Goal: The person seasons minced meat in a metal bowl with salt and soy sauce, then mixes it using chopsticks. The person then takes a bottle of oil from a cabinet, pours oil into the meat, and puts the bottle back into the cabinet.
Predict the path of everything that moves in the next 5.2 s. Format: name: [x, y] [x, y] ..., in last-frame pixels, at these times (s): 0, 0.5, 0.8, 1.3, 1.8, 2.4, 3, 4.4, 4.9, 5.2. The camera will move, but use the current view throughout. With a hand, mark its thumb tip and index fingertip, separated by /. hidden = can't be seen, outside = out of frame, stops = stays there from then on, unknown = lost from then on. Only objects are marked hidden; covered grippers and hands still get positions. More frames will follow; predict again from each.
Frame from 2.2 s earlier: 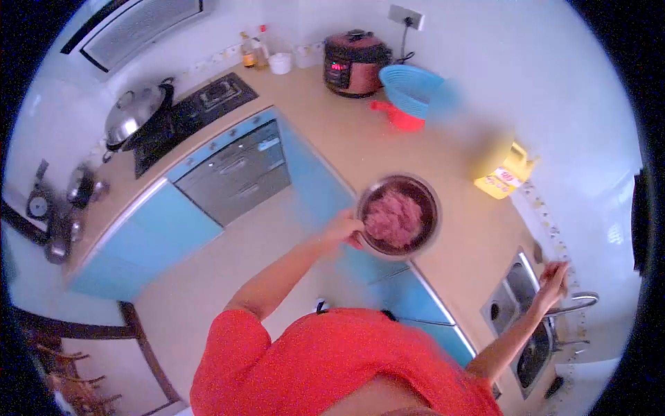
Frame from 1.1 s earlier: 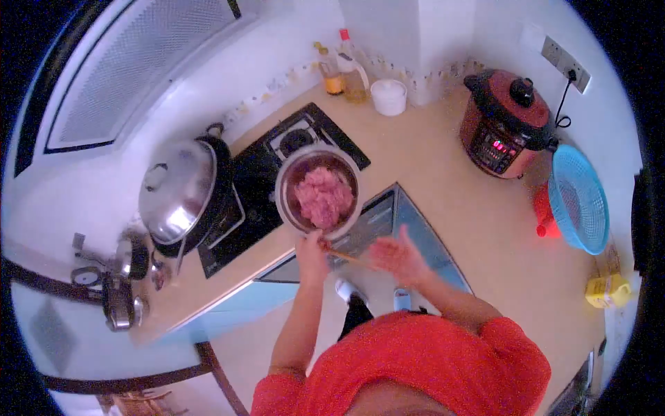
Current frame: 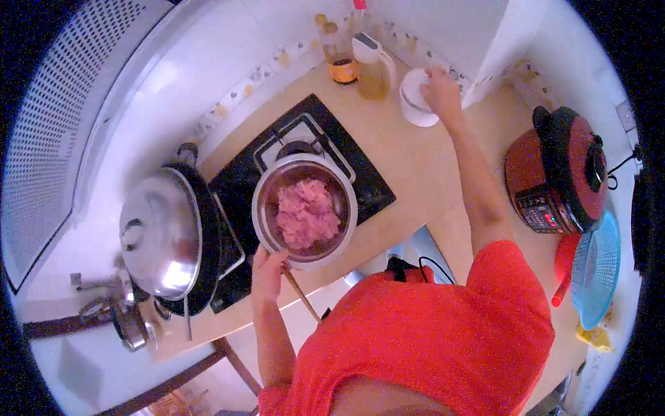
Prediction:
metal bowl of minced meat: [304, 211] [311, 195] [317, 192] [334, 185] [335, 186] [350, 172] [381, 152] [377, 160] [354, 166] [319, 172]
pair of wooden chopsticks: [299, 291] [300, 275] [303, 271] [316, 265] [317, 265] [327, 254] [346, 222] [340, 225] [326, 236] [302, 244]
round white container lid: [420, 89] [372, 160] [382, 158] stops
small white plastic spoon: hidden hidden hidden hidden [431, 98] [431, 96] [420, 90] [419, 87] [441, 89] hidden
left hand: [283, 250]/[281, 240] [286, 232]/[286, 220] [293, 228]/[292, 215] [308, 220]/[311, 211] [309, 221]/[311, 211] [323, 203]/[325, 197] [357, 176]/[355, 172] [351, 185]/[350, 176] [328, 198]/[326, 188] [300, 211]/[298, 200]
right hand: [424, 85]/[429, 71] [376, 161]/[374, 145] [422, 113]/[428, 106] [435, 94]/[435, 93] [444, 96]/[442, 93] [446, 87]/[447, 85] [451, 90]/[448, 87] [453, 88]/[449, 85] [454, 91]/[458, 86] [365, 93]/[360, 81]

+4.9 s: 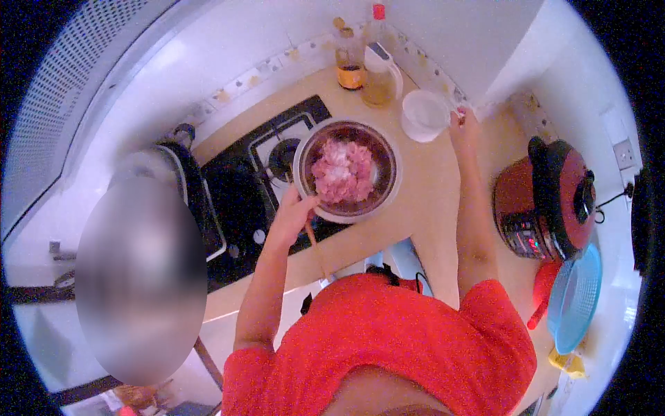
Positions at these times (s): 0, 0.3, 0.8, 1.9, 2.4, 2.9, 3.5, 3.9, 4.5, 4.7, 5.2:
metal bowl of minced meat: [347, 171] [312, 172] [276, 179] [277, 184] [275, 201] [302, 212] [305, 208] [307, 207] [314, 204] [309, 210] [311, 204]
pair of wooden chopsticks: [311, 235] [286, 240] [268, 252] [268, 250] [264, 265] [278, 269] [280, 266] stops
soy sauce bottle with orange label: [349, 61] [349, 61] [340, 57] [327, 80] [370, 157] [375, 202] [377, 206] [376, 207] [376, 210] [379, 196] [381, 191]
left hand: [317, 198]/[316, 188] [288, 207]/[287, 196] [260, 218]/[258, 209] [264, 221]/[262, 215] [261, 228]/[266, 219] [284, 233]/[292, 224] [285, 230]/[295, 216] [289, 227]/[297, 212] [295, 225]/[302, 211] [290, 229]/[301, 218] [290, 227]/[298, 217]
right hand: [453, 112]/[457, 108] [367, 101]/[365, 90] [317, 55]/[332, 52] [328, 66]/[335, 70] [355, 124]/[369, 126] [339, 184]/[361, 171] [338, 184]/[360, 170] [337, 186]/[361, 174] [339, 185]/[363, 169] [342, 165]/[369, 159] [352, 157]/[380, 155]

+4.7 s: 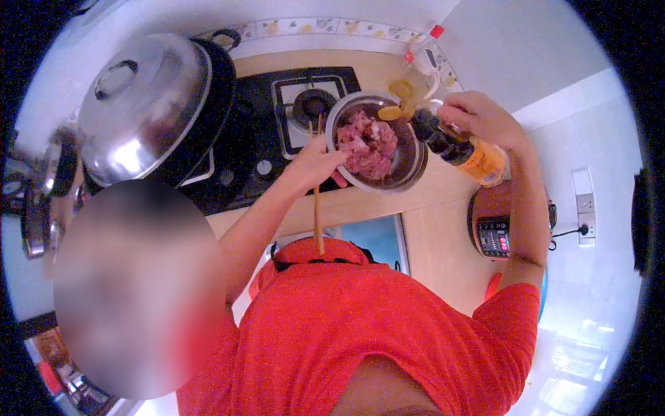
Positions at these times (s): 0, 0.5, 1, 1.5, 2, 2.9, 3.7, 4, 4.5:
metal bowl of minced meat: [376, 142] [376, 139] [377, 139] [378, 140] [378, 142] [360, 133] [309, 123] [325, 114] [342, 112]
pair of wooden chopsticks: [317, 190] [319, 188] [319, 186] [319, 186] [319, 187] [302, 198] [288, 204] [297, 188] [316, 180]
round white container lid: [393, 142] [393, 142] [393, 142] [393, 142] [393, 142] [393, 142] [393, 142] [390, 136] [437, 116]
soy sauce bottle with orange label: [455, 147] [457, 144] [456, 148] [456, 148] [456, 149] [446, 77] [387, 50] stops
left hand: [351, 153]/[358, 149] [349, 152]/[351, 148] [353, 148]/[355, 143] [352, 152]/[357, 149] [359, 150]/[359, 148] [330, 150]/[329, 147] [282, 152]/[280, 149] [297, 135]/[296, 133] [318, 128]/[317, 126]
right hand: [443, 113]/[455, 120] [451, 112]/[462, 121] [442, 115]/[457, 123] [443, 117]/[457, 125] [442, 119]/[454, 123] [482, 48]/[475, 57] [386, 55]/[387, 51] [395, 131]/[398, 120] [445, 115]/[447, 110]

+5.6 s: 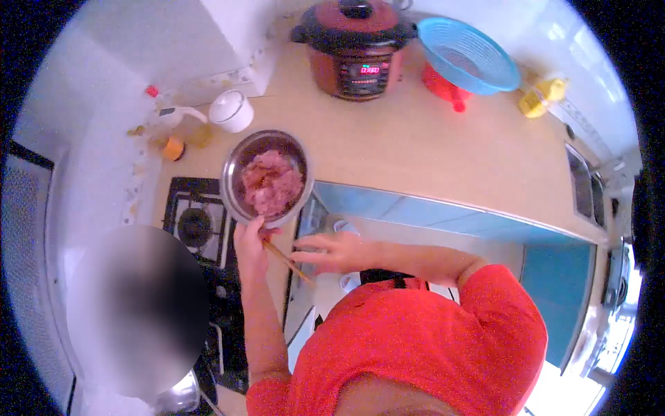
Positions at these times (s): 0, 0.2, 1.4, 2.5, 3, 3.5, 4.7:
metal bowl of minced meat: [267, 179] [365, 166] [471, 162] [431, 166] stops
pair of wooden chopsticks: [288, 261] [354, 266] [536, 169] [480, 156] [465, 157] [479, 165] [481, 151]
left hand: [260, 215]/[262, 209] [344, 206]/[347, 203] [470, 182]/[458, 178] [409, 185]/[395, 173] stops
right hand: [319, 269]/[301, 255] [346, 279]/[344, 259] [535, 167]/[531, 164] [476, 152]/[474, 154] [465, 153]/[463, 154] [472, 160]/[472, 165] [475, 139]/[470, 145]

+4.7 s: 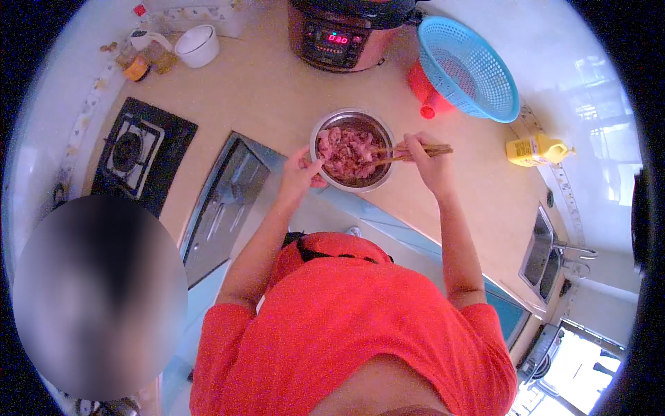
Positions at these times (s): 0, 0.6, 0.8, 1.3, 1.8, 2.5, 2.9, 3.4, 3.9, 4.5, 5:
pair of wooden chopsticks: [407, 153] [404, 135] [410, 169] [405, 158] [387, 157] [401, 160] [390, 157] [415, 140] [396, 141] [402, 151] [397, 146]
right hand: [405, 138]/[398, 144] [398, 131]/[394, 136] [404, 161]/[399, 164] [403, 143]/[400, 152] [373, 144]/[373, 150] [392, 144]/[391, 148] [383, 144]/[380, 146] [417, 129]/[414, 135] [393, 129]/[390, 137] [400, 136]/[397, 143] [394, 130]/[389, 138]

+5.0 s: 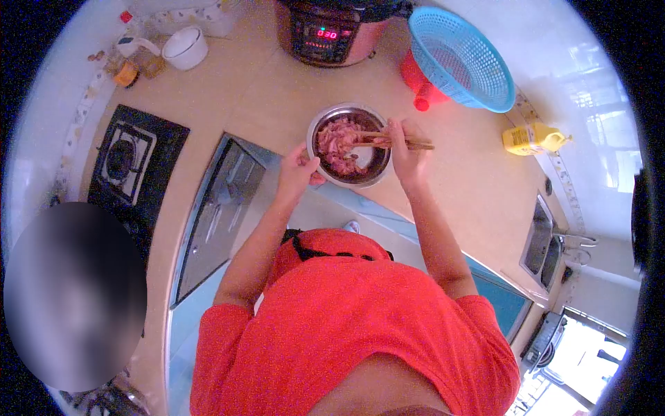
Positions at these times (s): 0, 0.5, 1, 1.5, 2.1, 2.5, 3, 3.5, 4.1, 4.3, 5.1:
pair of wooden chopsticks: [393, 140] [384, 128] [398, 151] [399, 151] [400, 131] [395, 144] [374, 129] [405, 132] [390, 159] [393, 139] [396, 150]
right hand: [390, 124]/[385, 132] [376, 122]/[377, 128] [385, 134]/[389, 141] [388, 134]/[387, 139] [394, 118]/[390, 122] [386, 129]/[382, 136] [362, 124]/[361, 125] [405, 117]/[401, 124] [385, 147]/[381, 152] [388, 129]/[385, 131] [393, 134]/[388, 141]

